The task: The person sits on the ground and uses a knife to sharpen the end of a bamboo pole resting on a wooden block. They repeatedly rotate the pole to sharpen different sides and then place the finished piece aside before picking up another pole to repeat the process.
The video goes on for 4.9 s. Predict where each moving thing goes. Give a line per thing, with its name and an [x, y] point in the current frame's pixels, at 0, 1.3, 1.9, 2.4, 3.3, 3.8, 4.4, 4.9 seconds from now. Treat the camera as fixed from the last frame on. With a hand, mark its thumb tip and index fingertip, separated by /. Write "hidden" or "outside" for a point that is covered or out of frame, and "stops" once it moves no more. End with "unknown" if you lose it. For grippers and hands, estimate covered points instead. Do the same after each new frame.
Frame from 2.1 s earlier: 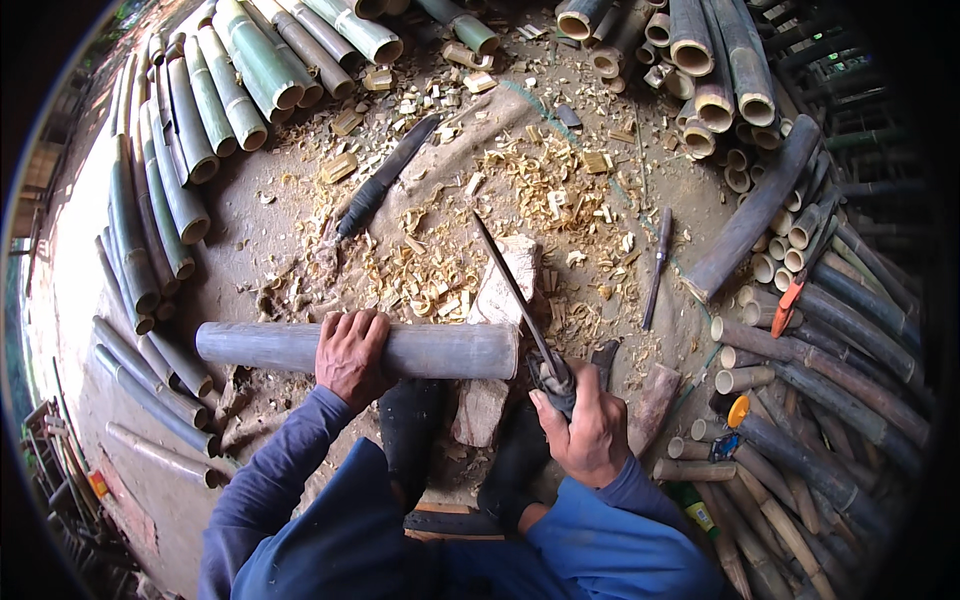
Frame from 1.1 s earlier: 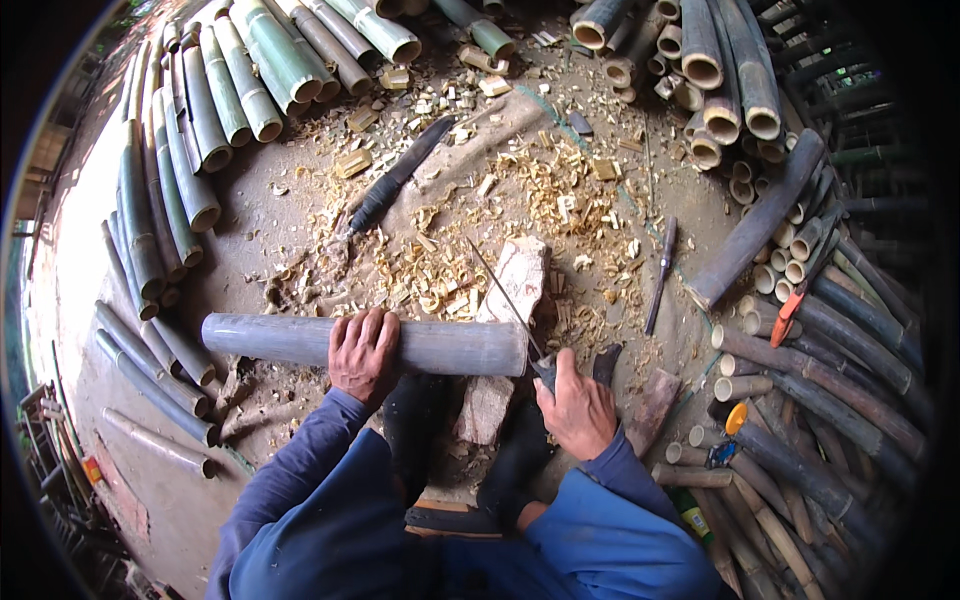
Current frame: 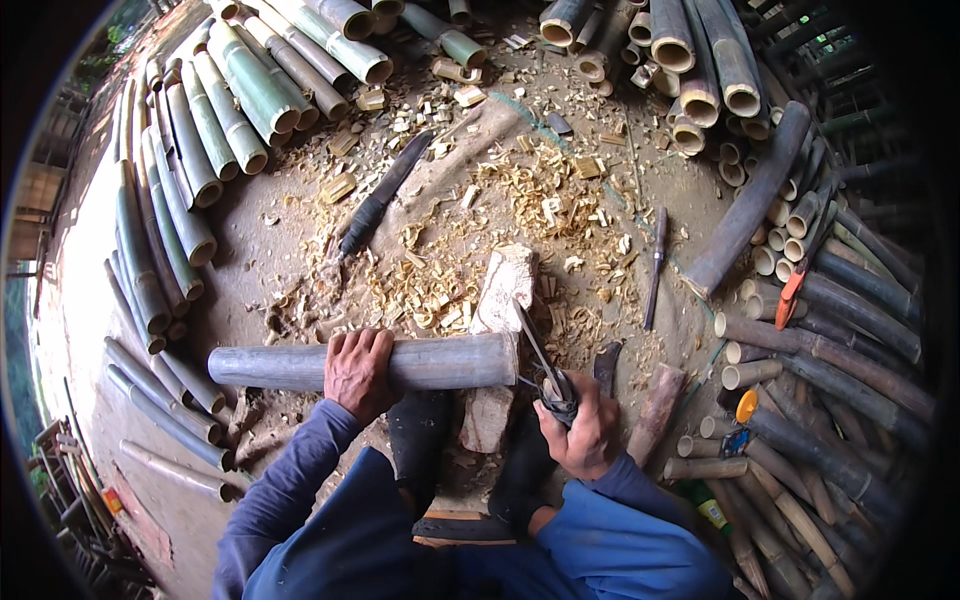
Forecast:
blue-gray bamboo pole: [365, 366] [351, 357] [518, 60] [503, 51] stops
reddish-brown bamboo pole: [135, 247] [135, 247] [135, 247] [135, 247] [135, 247] [130, 250] [223, 306] [219, 296]
large knife with wrapped handle: [549, 375] [571, 287] stops
left hand: [397, 385]/[389, 338] [353, 355]/[355, 352] [436, 321]/[422, 284] [528, 351]/[526, 258] [257, 293]/[233, 284] [170, 306]/[145, 320] [250, 346]/[244, 350] [224, 285]/[224, 273]
right hand: [533, 397]/[554, 372] [519, 363]/[547, 303] [501, 154]/[544, 136] [460, 302]/[421, 264] [644, 301]/[620, 303] [592, 364]/[587, 364] [584, 357]/[585, 348] [572, 313]/[594, 287]

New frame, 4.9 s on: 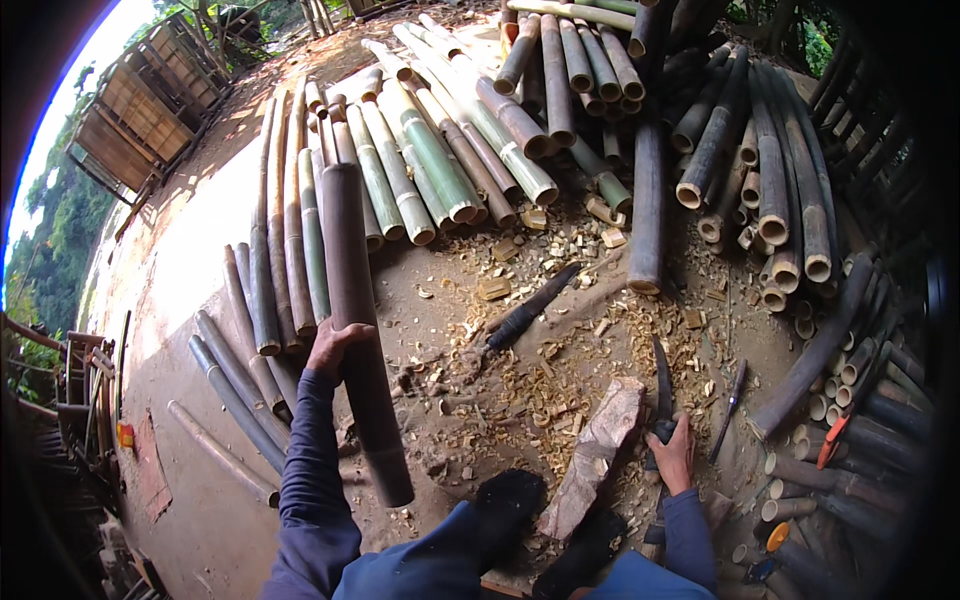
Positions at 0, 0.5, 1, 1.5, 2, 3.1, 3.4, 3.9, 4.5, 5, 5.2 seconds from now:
reddish-brown bamboo pole: [357, 337] [504, 426] [512, 420] [503, 421] [502, 423] [505, 426] [502, 425] [505, 425] [510, 428] [506, 429] [514, 428]
large knife with wrapped handle: [663, 411] [684, 455] [639, 456] [633, 454] [640, 462] [638, 445] [627, 448] [638, 444] [635, 459] [631, 443] [635, 456]
left hand: [372, 332]/[368, 320] [468, 429]/[492, 400] [490, 444]/[520, 401] [490, 437]/[503, 411] [494, 435]/[503, 412] [488, 448]/[514, 403] [488, 446]/[499, 417] [488, 441]/[500, 416] [495, 438]/[504, 414] [493, 438]/[505, 407] [495, 435]/[508, 405]
right hand: [653, 438]/[676, 419] [672, 462]/[673, 445] [623, 500]/[642, 484] [620, 494]/[638, 481] [618, 497]/[638, 484] [622, 495]/[643, 486] [617, 495]/[636, 485] [623, 494]/[644, 485] [627, 491]/[644, 485] [619, 487]/[641, 476] [622, 492]/[642, 477]

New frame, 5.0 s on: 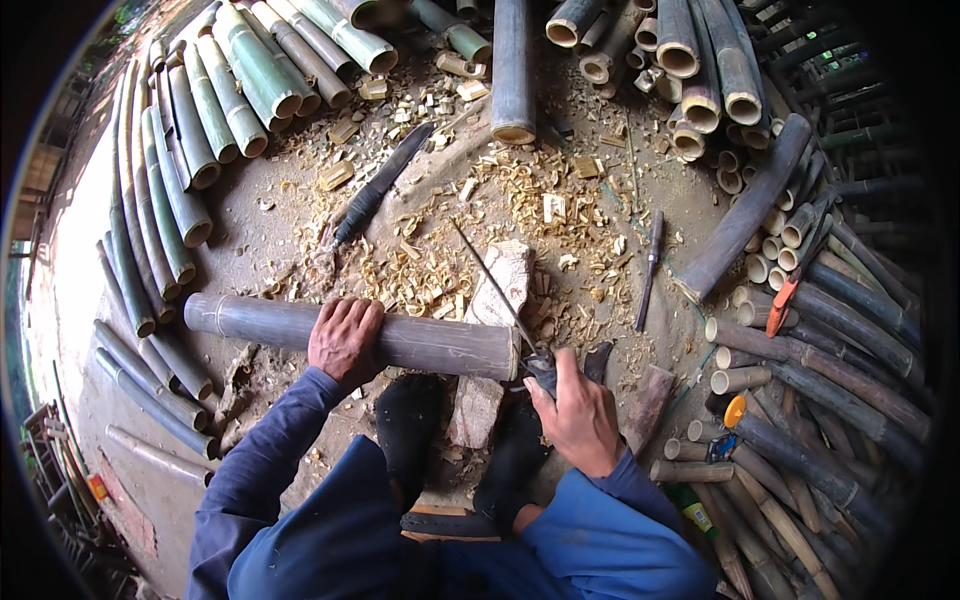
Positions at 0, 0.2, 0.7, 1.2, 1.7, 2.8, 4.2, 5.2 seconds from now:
large knife with wrapped handle: [519, 327] [533, 342] [535, 343] [528, 335] [534, 334] [529, 341] [537, 344] [527, 338]
left hand: [379, 343]/[380, 304] [381, 340]/[384, 302] [378, 347]/[377, 304] [377, 351]/[375, 317] [379, 350]/[372, 309] [367, 359]/[366, 322] [375, 354]/[366, 311] [362, 380]/[363, 313]

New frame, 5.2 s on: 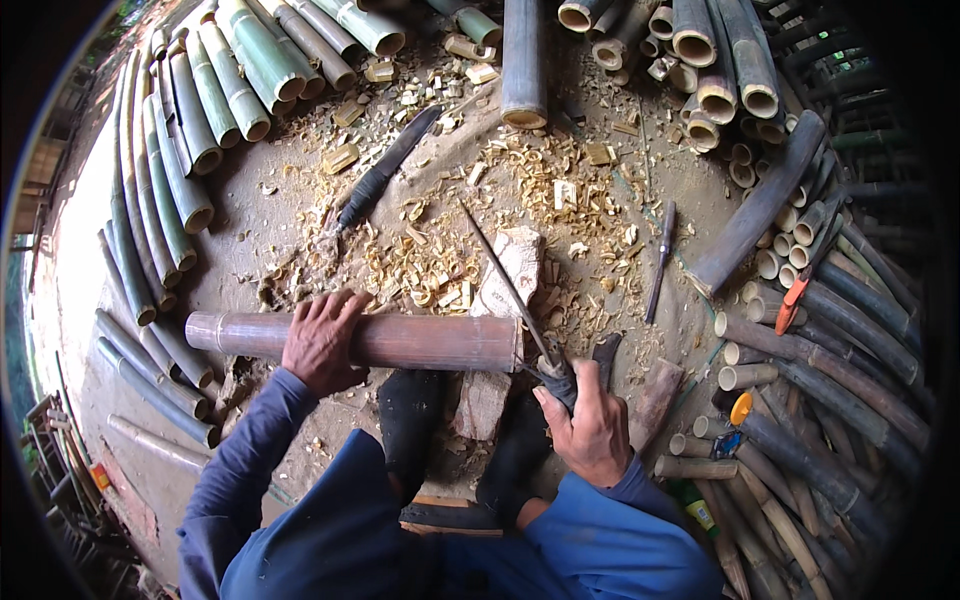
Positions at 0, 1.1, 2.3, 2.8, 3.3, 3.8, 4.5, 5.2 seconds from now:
large knife with wrapped handle: [533, 328] [540, 335] [543, 337] [527, 320] [544, 344] [532, 331] [535, 333] [567, 359]
left hand: [363, 369]/[364, 301] [361, 362]/[358, 317] [364, 357]/[354, 313] [356, 353]/[349, 317] [356, 349]/[351, 314] [355, 349]/[353, 313] [346, 346]/[353, 308] [345, 348]/[353, 308]

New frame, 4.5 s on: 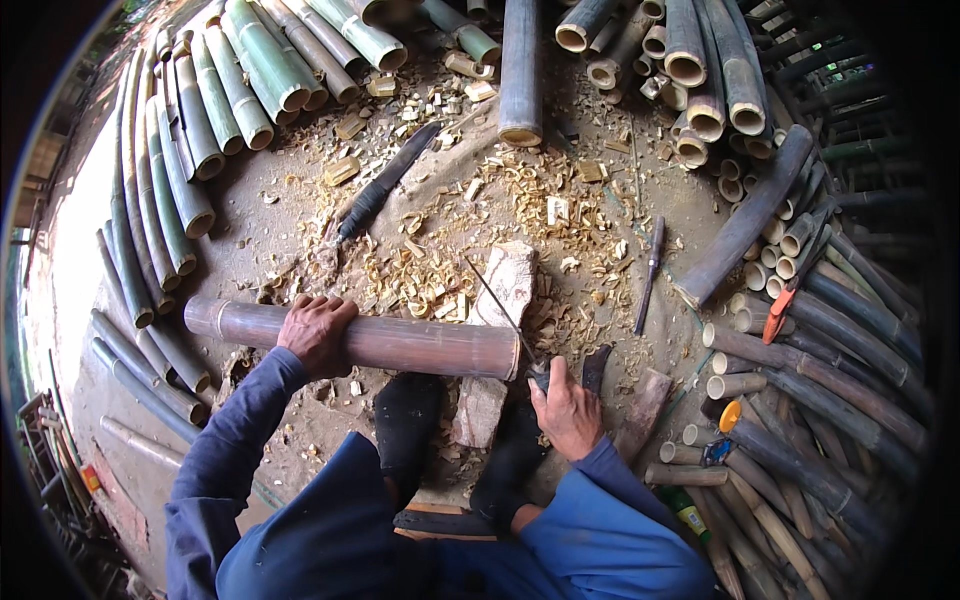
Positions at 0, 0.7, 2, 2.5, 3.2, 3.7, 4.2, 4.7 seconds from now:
large knife with wrapped handle: [523, 343] [555, 367] [558, 382] [531, 340] [552, 367] [525, 343] [537, 345] [530, 340]

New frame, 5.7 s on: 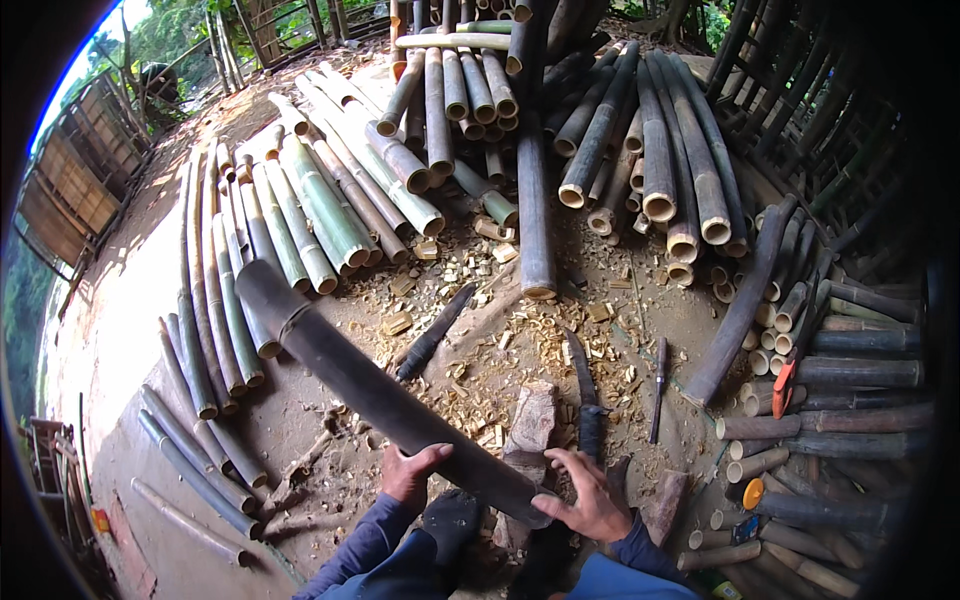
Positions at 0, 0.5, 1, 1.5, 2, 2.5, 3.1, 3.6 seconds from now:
reddish-brown bamboo pole: [384, 403] [539, 328] [568, 304] [565, 224] [542, 179] stops
left hand: [449, 449]/[438, 429] [539, 430]/[540, 400] [570, 424]/[535, 369] [504, 455]/[495, 436] [525, 454]/[515, 412] [551, 511]/[562, 467] [288, 369]/[272, 369] [298, 386]/[287, 385]
right hand: [537, 500]/[558, 446] [520, 501]/[556, 444] [528, 500]/[569, 437] [574, 318]/[569, 295] [556, 394]/[528, 395] [600, 431]/[561, 436] [550, 542]/[554, 563] [550, 538]/[557, 561]

